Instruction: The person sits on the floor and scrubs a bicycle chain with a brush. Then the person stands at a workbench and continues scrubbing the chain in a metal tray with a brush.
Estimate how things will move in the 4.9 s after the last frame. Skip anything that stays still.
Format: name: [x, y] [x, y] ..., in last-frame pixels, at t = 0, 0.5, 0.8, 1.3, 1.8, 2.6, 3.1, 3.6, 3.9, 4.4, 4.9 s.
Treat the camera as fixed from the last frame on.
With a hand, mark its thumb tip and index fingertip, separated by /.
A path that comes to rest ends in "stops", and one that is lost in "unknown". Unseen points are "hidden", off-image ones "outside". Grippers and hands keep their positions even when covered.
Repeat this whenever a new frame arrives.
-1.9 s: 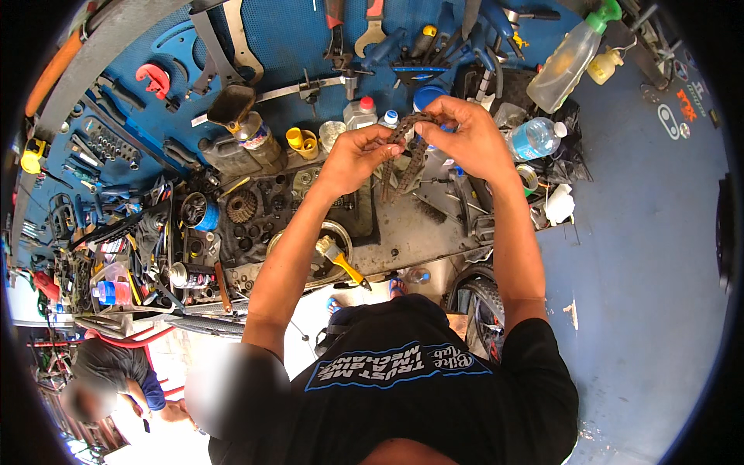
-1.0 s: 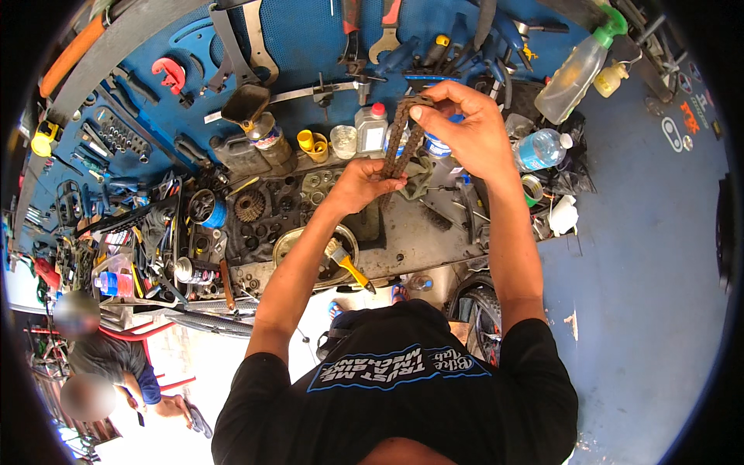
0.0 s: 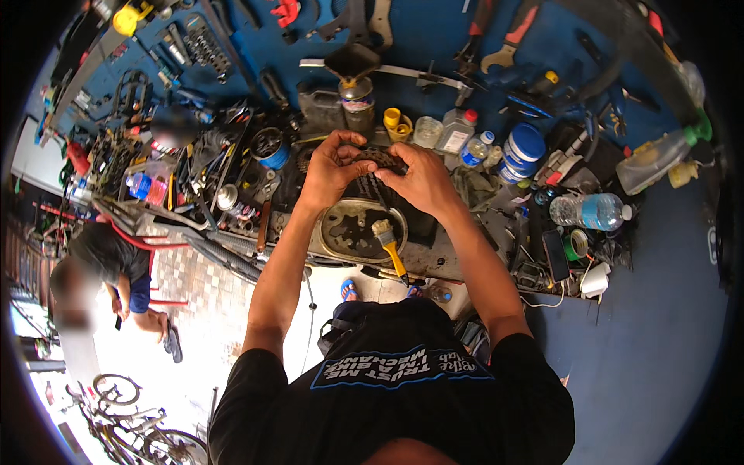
rusty bicycle chain: [374, 163] [348, 192] [342, 197] [326, 201] [327, 216] [331, 221] [336, 214] stops
yellow-handled brush: [392, 250] [392, 250] [392, 250] [392, 250] [389, 250] [384, 224] [385, 221] [370, 224] [382, 227] [399, 233] [374, 214]
left hand: [372, 165]/[365, 145] [350, 210]/[350, 190] [351, 211]/[350, 205] [319, 187]/[331, 178] [310, 204]/[323, 193] [320, 204]/[332, 196] [326, 200]/[337, 195] [324, 200]/[335, 196] [322, 197]/[335, 198] [305, 196]/[320, 194] [320, 202]/[332, 201]
right hand: [378, 176]/[390, 160] [346, 195]/[346, 182] [342, 202]/[340, 190] [399, 239]/[381, 224] [401, 265]/[385, 253] [375, 218]/[376, 214] [374, 221]/[377, 216] [366, 227]/[367, 218] [373, 231]/[371, 219] [391, 238]/[392, 226] [368, 206]/[368, 215]

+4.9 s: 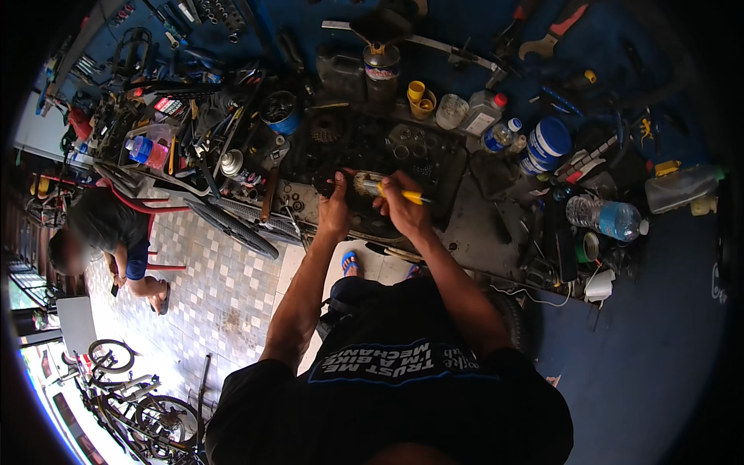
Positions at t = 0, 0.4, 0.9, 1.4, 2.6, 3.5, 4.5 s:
yellow-handled brush: [393, 191] [399, 201] [402, 211] [406, 210] [424, 204] [420, 210] [405, 197]
left hand: [336, 172]/[349, 172] [339, 167]/[353, 167] [334, 166]/[349, 164] [337, 163]/[354, 163] [323, 167]/[343, 165] [331, 163]/[349, 163] [320, 166]/[356, 164]
right hand: [387, 182]/[386, 191] [387, 186]/[386, 195] [384, 199]/[386, 205] [385, 199]/[390, 206] [402, 196]/[408, 202] [401, 196]/[406, 203] [388, 178]/[384, 187]

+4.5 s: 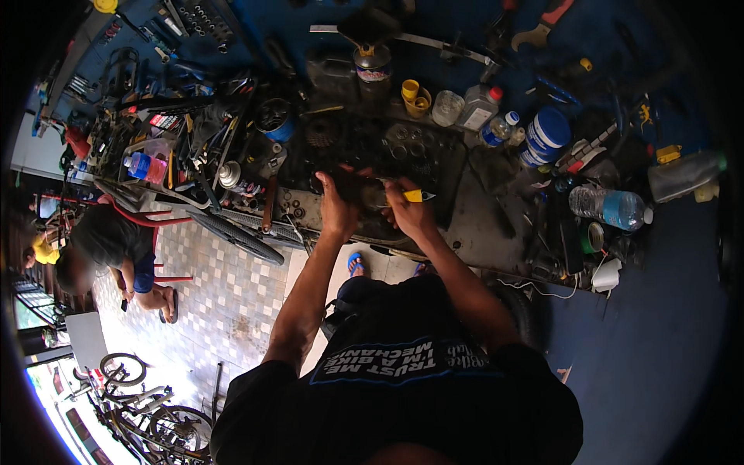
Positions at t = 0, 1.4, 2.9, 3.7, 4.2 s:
yellow-handled brush: [401, 198] [387, 199] [400, 204] [420, 206] [397, 196]
left hand: [313, 174]/[350, 168] [325, 173]/[358, 175] [327, 163]/[364, 168] [339, 166]/[348, 166] [342, 170]/[352, 169]
right hand: [382, 180]/[379, 189] [370, 186]/[367, 185] [377, 193]/[378, 191] [404, 196]/[412, 203] [383, 184]/[384, 193]

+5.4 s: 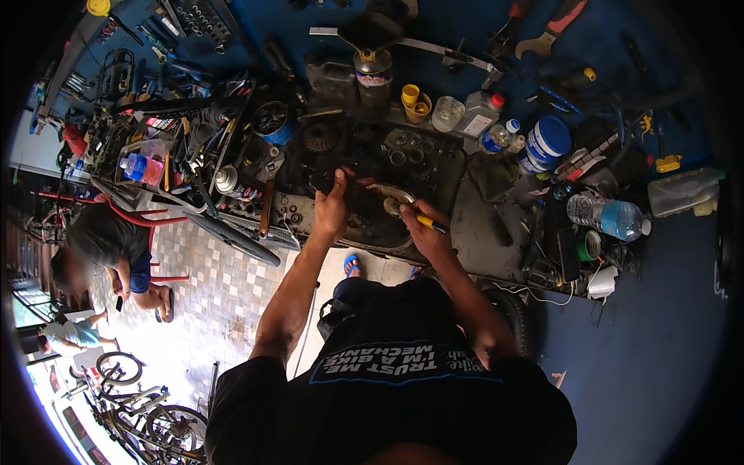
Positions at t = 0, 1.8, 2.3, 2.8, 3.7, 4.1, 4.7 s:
yellow-handled brush: [417, 216] [416, 216] [397, 208] [409, 207] [415, 224] stops
right hand: [397, 204]/[402, 213] [395, 198]/[391, 202] [385, 196]/[381, 202] [387, 203]/[389, 201] [403, 220]/[403, 212] [394, 211]/[393, 205] [399, 214]/[400, 207]

